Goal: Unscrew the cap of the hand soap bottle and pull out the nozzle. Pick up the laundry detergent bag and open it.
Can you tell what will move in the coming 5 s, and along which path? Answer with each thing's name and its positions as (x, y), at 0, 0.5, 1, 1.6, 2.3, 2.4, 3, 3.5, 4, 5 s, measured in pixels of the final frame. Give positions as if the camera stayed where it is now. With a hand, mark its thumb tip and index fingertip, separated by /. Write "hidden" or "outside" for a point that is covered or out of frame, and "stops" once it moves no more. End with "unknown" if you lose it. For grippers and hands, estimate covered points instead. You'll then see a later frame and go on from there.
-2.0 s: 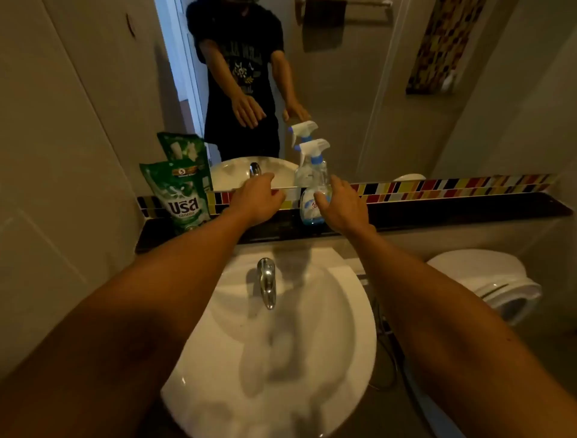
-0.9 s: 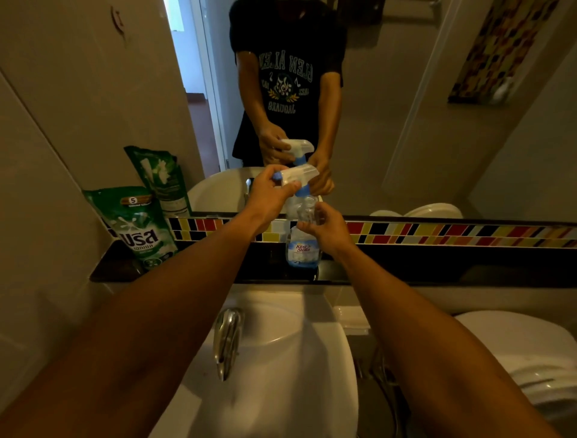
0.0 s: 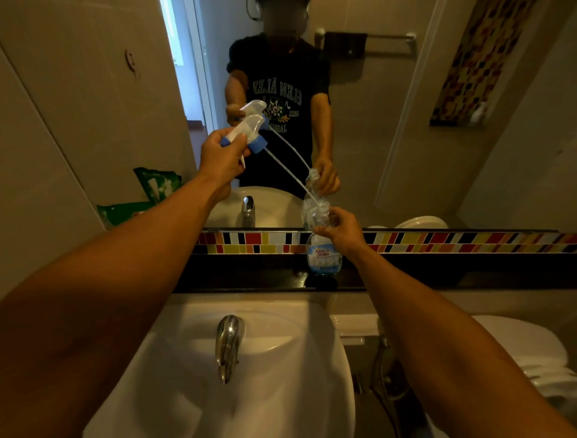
clear spray bottle with blue label: (324, 244) (322, 240) (319, 239) (302, 249) (265, 251) stops
white and blue spray nozzle with tube: (249, 132) (221, 171) (222, 212) (215, 247) (223, 264) (223, 264) (224, 265) hidden hidden hidden
green laundry detergent pouch: (124, 215) (124, 215) (124, 215) (124, 215) (124, 215) (124, 215) (124, 215) (124, 215) (134, 239) (177, 234)
left hand: (245, 136)/(241, 132) (216, 177)/(219, 174) (215, 222)/(219, 221) (208, 256)/(208, 255) (219, 271)/(219, 267) (218, 271)/(219, 268) (206, 270)/(203, 266) (130, 263)/(129, 257) (114, 237)/(115, 227) (160, 206)/(165, 205)
right hand: (316, 231)/(320, 217) (317, 225)/(324, 213) (317, 222)/(323, 210) (299, 235)/(304, 223) (260, 237)/(262, 220) (260, 237)/(263, 219) (266, 250)/(276, 236) (193, 257)/(196, 244) (167, 239)/(161, 233) (218, 231)/(210, 229)

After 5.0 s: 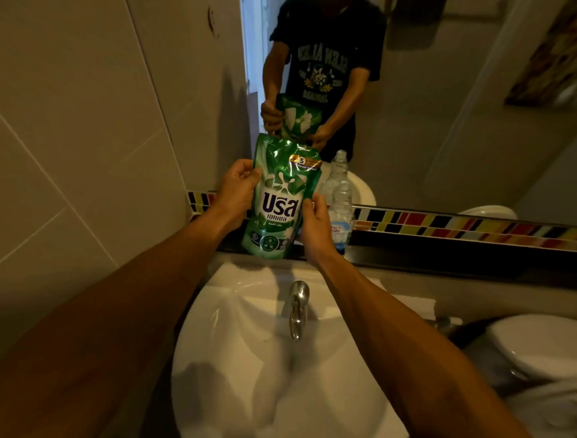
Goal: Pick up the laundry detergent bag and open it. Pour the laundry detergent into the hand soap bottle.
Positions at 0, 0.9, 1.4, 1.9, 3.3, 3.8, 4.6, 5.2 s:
green laundry detergent pouch: (280, 198) (304, 201) (301, 195) (299, 193) (298, 191) (296, 189) stops
left hand: (259, 170)/(263, 169) (294, 167)/(294, 155) (295, 161)/(295, 144) (298, 155)/(299, 139) (302, 153)/(306, 136) stops
right hand: (305, 199)/(297, 197) (301, 222)/(332, 197) (300, 214)/(329, 190) (297, 209)/(326, 187) (298, 207)/(324, 188) (297, 205)/(322, 187) stops

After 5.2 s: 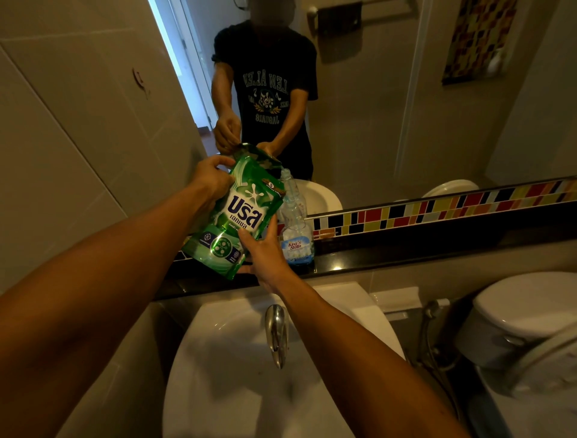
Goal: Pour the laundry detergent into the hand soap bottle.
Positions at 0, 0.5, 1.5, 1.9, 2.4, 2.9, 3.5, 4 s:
green laundry detergent pouch: (235, 217) (235, 215) (235, 214) (234, 213) (234, 213) (235, 213) (239, 218) (256, 235)
left hand: (234, 180)/(234, 164) (233, 178)/(235, 162) (236, 178)/(235, 161) (234, 176)/(234, 159) (234, 175)/(235, 159) (234, 174)/(235, 158) (233, 181)/(236, 166) (235, 209)/(237, 200)
right hand: (238, 232)/(260, 209) (238, 231)/(259, 208) (238, 230)/(261, 207) (236, 228)/(260, 205) (237, 228)/(261, 206) (236, 228)/(261, 206) (240, 235)/(264, 210) (258, 254)/(285, 221)

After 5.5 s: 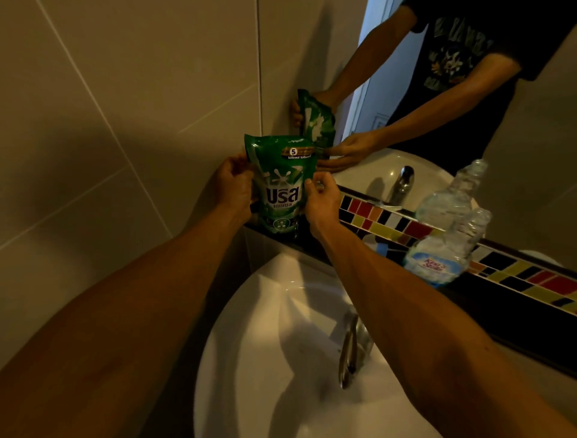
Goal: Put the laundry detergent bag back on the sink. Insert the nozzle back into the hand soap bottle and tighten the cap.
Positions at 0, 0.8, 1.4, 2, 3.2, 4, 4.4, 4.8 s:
clear spray bottle with blue label: (444, 254) (444, 254) (444, 254) (437, 253) (458, 312) (434, 315) (425, 298) (429, 284)
white and blue spray nozzle with tube: (376, 246) (376, 246) (376, 246) (375, 248) (343, 125) (341, 103) (446, 148) (470, 185)
left hand: (255, 173)/(253, 159) (284, 221)/(261, 206) (363, 258)/(353, 238) (379, 256)/(367, 240) (344, 135)/(333, 107) (340, 120)/(334, 80) (433, 169)/(441, 126) (450, 199)/(468, 163)
right hand: (311, 182)/(308, 182) (329, 230)/(342, 215) (443, 271)/(474, 261) (452, 245)/(471, 226) (463, 287)/(476, 263) (428, 289)/(443, 260) (424, 268)/(441, 238) (434, 254)/(448, 226)

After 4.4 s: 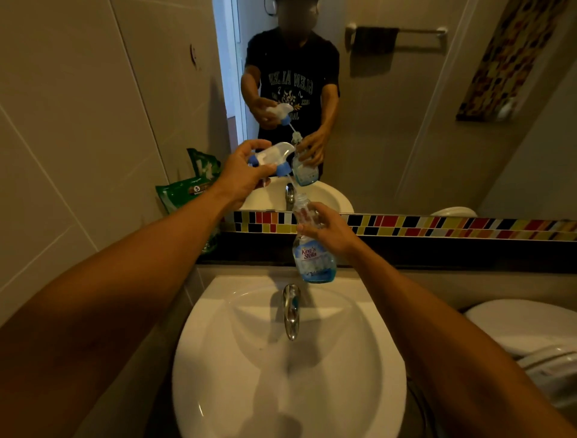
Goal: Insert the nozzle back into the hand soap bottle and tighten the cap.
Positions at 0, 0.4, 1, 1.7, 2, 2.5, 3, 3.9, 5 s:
clear spray bottle with blue label: (312, 248) (313, 241) (316, 241) (317, 238) (315, 240) (312, 241) (307, 242) stops
white and blue spray nozzle with tube: (276, 157) (298, 172) (307, 173) (304, 170) (302, 171) (298, 171) (291, 172) (288, 171) (287, 171)
left hand: (276, 169)/(271, 148) (294, 183)/(294, 163) (312, 188)/(303, 164) (308, 184)/(298, 162) (305, 184)/(296, 163) (305, 184)/(293, 163) (295, 185)/(287, 164) (292, 185)/(285, 162) (296, 183)/(284, 162)
right hand: (297, 225)/(301, 207) (300, 216)/(304, 200) (306, 216)/(309, 200) (304, 214)/(307, 197) (302, 214)/(305, 197) (299, 215)/(301, 199) (293, 217)/(295, 200) (290, 216)/(293, 199) (289, 214)/(292, 199)

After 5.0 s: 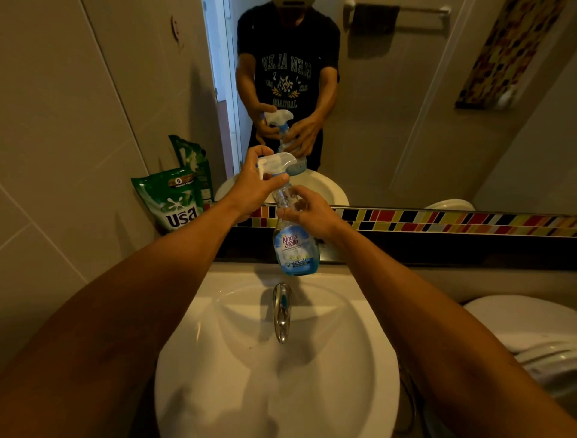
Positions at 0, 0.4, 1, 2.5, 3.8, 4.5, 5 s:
clear spray bottle with blue label: (295, 238) (294, 239) (294, 238) (292, 242) (332, 225) (340, 219) (342, 217)
white and blue spray nozzle with tube: (277, 164) (277, 164) (277, 165) (273, 169) (331, 182) (343, 180) (345, 179)
left hand: (287, 177)/(274, 154) (287, 177)/(273, 153) (285, 179)/(274, 154) (285, 182)/(273, 157) (312, 225)/(316, 215) (334, 226)/(332, 218) (335, 228)/(333, 218)
right hand: (279, 212)/(282, 194) (279, 211)/(283, 192) (278, 212)/(283, 194) (278, 218)/(278, 200) (327, 214)/(327, 194) (340, 221)/(346, 207) (343, 219)/(355, 208)

